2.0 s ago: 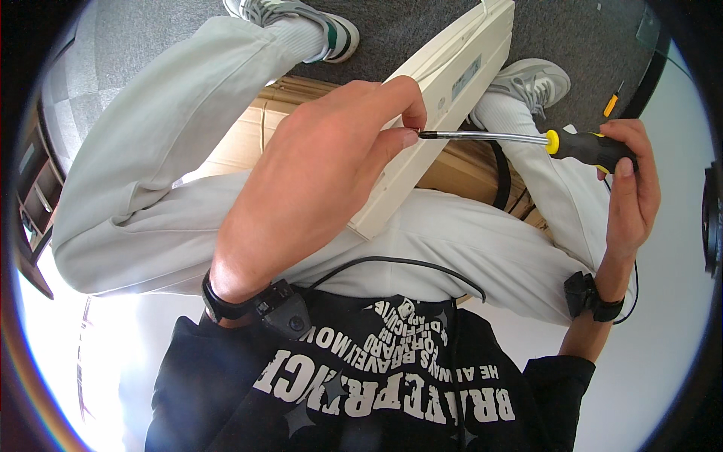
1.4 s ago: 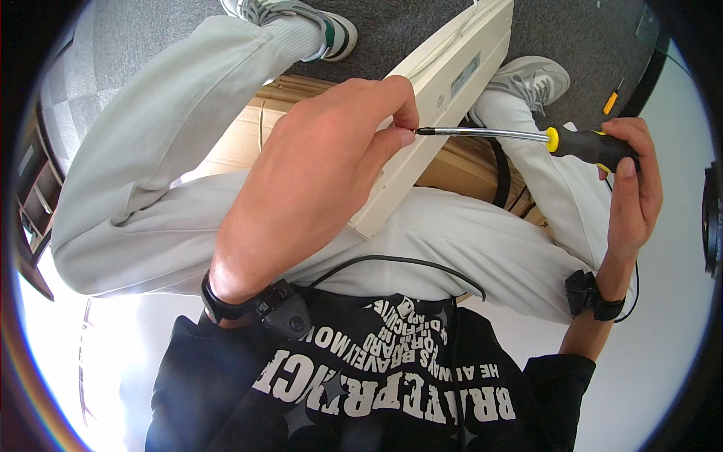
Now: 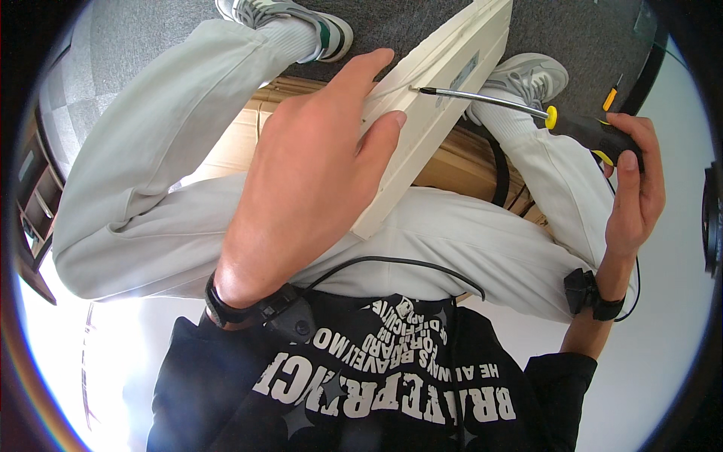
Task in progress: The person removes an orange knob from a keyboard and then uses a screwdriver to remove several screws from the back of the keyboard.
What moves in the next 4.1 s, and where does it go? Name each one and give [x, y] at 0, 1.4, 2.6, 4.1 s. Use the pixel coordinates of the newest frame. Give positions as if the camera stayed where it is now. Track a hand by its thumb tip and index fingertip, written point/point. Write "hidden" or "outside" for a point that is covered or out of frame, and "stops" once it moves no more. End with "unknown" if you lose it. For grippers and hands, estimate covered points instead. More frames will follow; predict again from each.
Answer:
cream wired keyboard: [425, 106] [434, 114] [441, 124] [450, 107]
black and yellow screwdriver: [559, 120] [551, 154] [555, 146] [551, 155]
small screw: [415, 89] [409, 93] [418, 98] [442, 98]
left hand: [386, 121]/[384, 63] [385, 122]/[383, 86] [383, 115]/[391, 85] [405, 144]/[385, 91]
right hand: [624, 152]/[610, 122] [616, 215]/[614, 176] [619, 213]/[624, 170] [602, 228]/[637, 179]

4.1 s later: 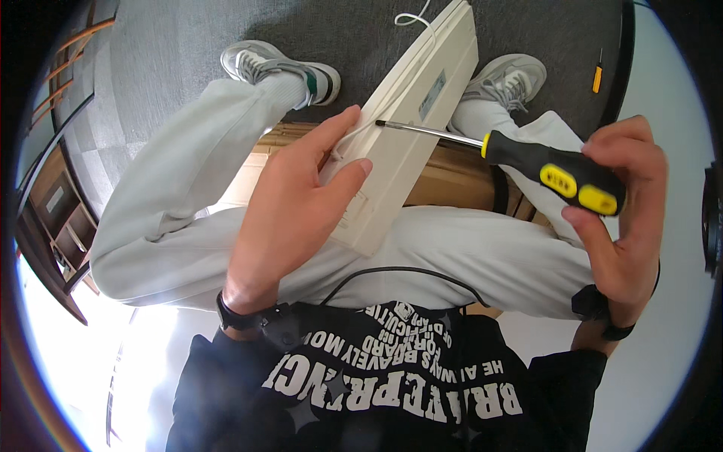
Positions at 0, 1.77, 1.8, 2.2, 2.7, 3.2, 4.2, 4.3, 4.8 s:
black and yellow screwdriver: [499, 149] [491, 151] [493, 150] [481, 155] [474, 145] [484, 144] [488, 146] [491, 150] [493, 128]
left hand: [363, 167]/[350, 124] [360, 167]/[351, 120] [359, 168]/[352, 118] [357, 169]/[346, 122] [356, 170]/[345, 123] [364, 173]/[357, 119] [375, 170]/[369, 117] [372, 174]/[368, 119] [374, 172]/[358, 113]
right hand: [582, 217]/[599, 146] [588, 210]/[619, 159] [589, 211]/[615, 163] [569, 218]/[598, 164] [550, 198]/[569, 145] [569, 187]/[575, 142] [553, 194]/[553, 145] [552, 193]/[553, 151] [578, 158]/[567, 110]

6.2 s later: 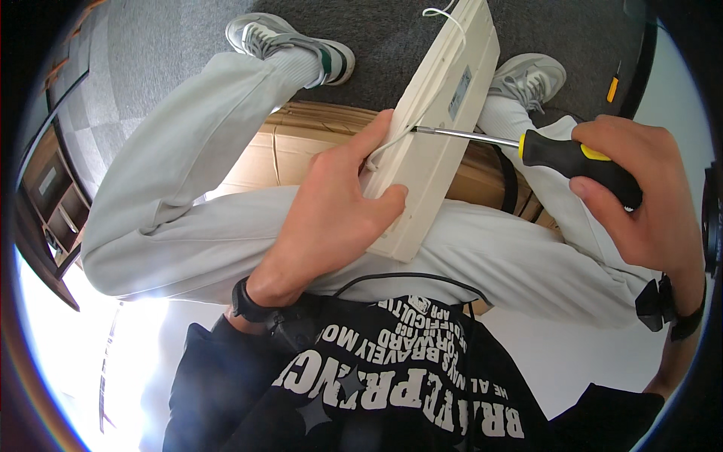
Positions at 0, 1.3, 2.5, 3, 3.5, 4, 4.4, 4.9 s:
black and yellow screwdriver: [533, 148] [547, 160] [545, 146] [594, 160] [598, 207] [580, 197] [576, 198] [570, 203]
small screw: [413, 129] [437, 133] [425, 131] hidden hidden hidden hidden hidden
left hand: [396, 188]/[383, 122] [409, 188]/[395, 116] [407, 189]/[396, 121] [393, 171]/[380, 120] [391, 144]/[386, 126] [375, 164]/[373, 112] [392, 167]/[383, 112] [382, 171]/[377, 114]
right hand: [597, 190]/[587, 146] [603, 192]/[621, 155] [577, 145]/[585, 173] [619, 185]/[611, 200] [619, 254]/[618, 219] [610, 242]/[605, 201] [605, 238]/[600, 195] [598, 243]/[593, 204]

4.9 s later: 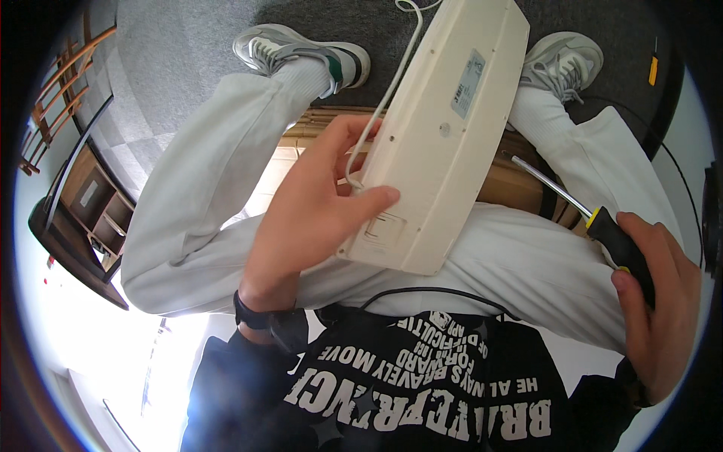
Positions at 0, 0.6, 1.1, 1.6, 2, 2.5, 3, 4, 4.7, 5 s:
cream wired keyboard: [438, 127] [428, 74] [436, 28] [442, 3] outside outside stops
black and yellow screwdriver: [600, 224] [595, 241] [640, 299] hidden hidden hidden hidden outside outside outside
left hand: [389, 193]/[383, 128] [349, 123]/[356, 63] [349, 29]/[369, 9] outside outside outside outside unknown
right hand: [625, 275]/[625, 227] [613, 301]/[626, 246] [634, 358]/[664, 310] unknown

